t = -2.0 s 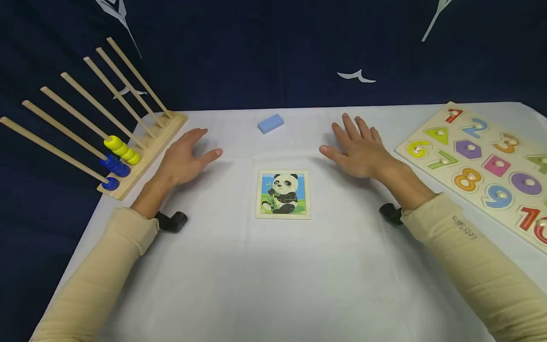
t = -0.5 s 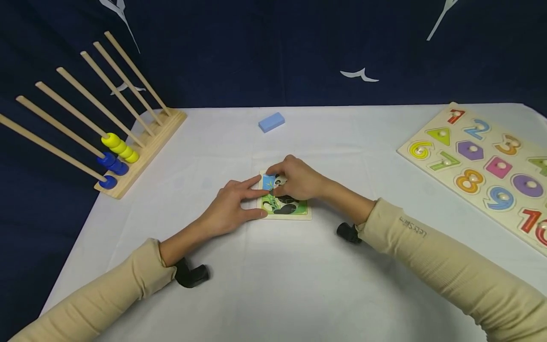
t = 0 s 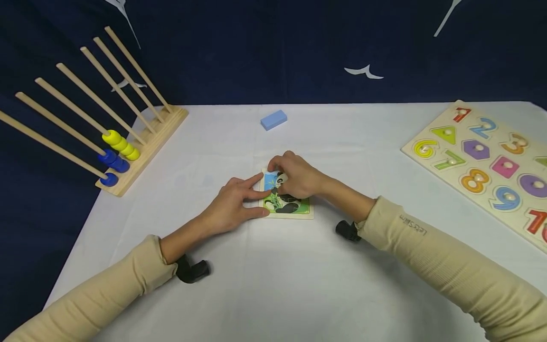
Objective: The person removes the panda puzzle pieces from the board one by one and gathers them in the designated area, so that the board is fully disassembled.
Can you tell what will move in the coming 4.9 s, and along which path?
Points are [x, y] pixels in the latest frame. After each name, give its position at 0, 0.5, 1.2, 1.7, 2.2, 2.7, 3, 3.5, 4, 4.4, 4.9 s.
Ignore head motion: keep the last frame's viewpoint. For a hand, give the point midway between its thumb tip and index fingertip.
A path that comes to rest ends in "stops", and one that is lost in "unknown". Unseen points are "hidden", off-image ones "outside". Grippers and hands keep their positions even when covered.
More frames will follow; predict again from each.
blue sky corner puzzle piece: [272, 181] [271, 180] [271, 177] [273, 174] [279, 176] [291, 177] [298, 177] [309, 180] [322, 180] [329, 179] [329, 180]
right hand: [279, 183] [279, 181] [277, 177] [281, 172] [288, 174] [300, 177] [308, 175] [320, 175] [333, 177] [339, 178] [338, 179]

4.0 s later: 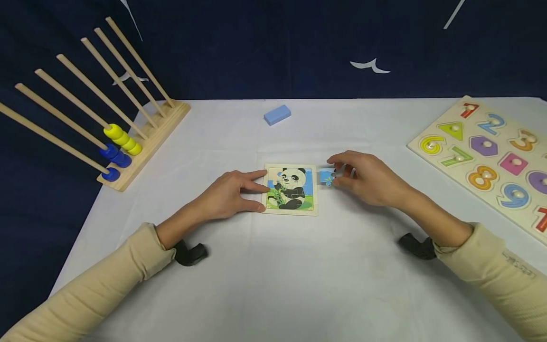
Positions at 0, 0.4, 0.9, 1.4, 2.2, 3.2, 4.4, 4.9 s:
right hand: [338, 174] [344, 174] [343, 175] [343, 176] [336, 173] [288, 181] [291, 178] [293, 176]

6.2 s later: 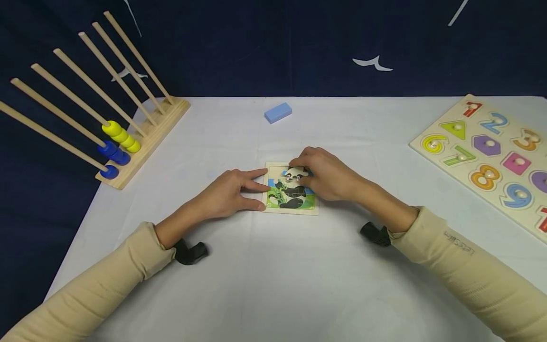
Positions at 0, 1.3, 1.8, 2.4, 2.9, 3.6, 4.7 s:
panda face puzzle piece: [294, 175] [343, 177] [359, 175] [359, 176] [358, 176] hidden hidden
right hand: [301, 174] [350, 178] [365, 176] [365, 176] [362, 176] [323, 173] [308, 184]

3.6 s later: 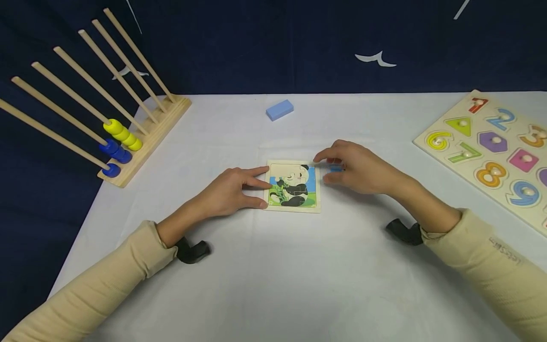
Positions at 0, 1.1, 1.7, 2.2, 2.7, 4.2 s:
panda ear corner puzzle piece: [308, 173] [309, 173] [309, 172] [309, 171] [309, 170] [330, 174]
right hand: [325, 171] [310, 182] [310, 175] [308, 175] [311, 170] [337, 172]

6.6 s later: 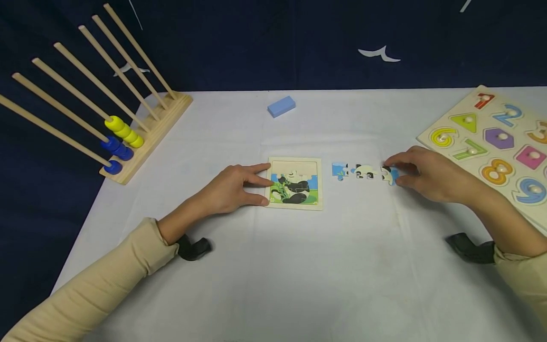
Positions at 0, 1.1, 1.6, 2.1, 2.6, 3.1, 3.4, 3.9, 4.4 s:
right hand: [396, 174] [307, 184] [289, 184] [288, 184] [287, 182] stops

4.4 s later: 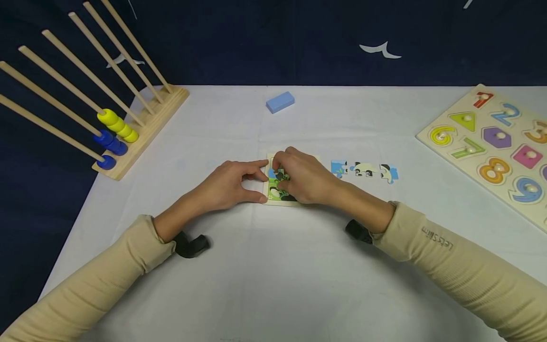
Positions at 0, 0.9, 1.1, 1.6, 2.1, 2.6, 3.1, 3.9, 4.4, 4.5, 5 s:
bamboo and paw puzzle piece: [277, 176] [282, 176] [285, 176] [302, 179] [324, 181] [340, 184] [342, 189] stops
right hand: [283, 179] [289, 177] [292, 178] [309, 179] [332, 184] [349, 187] stops

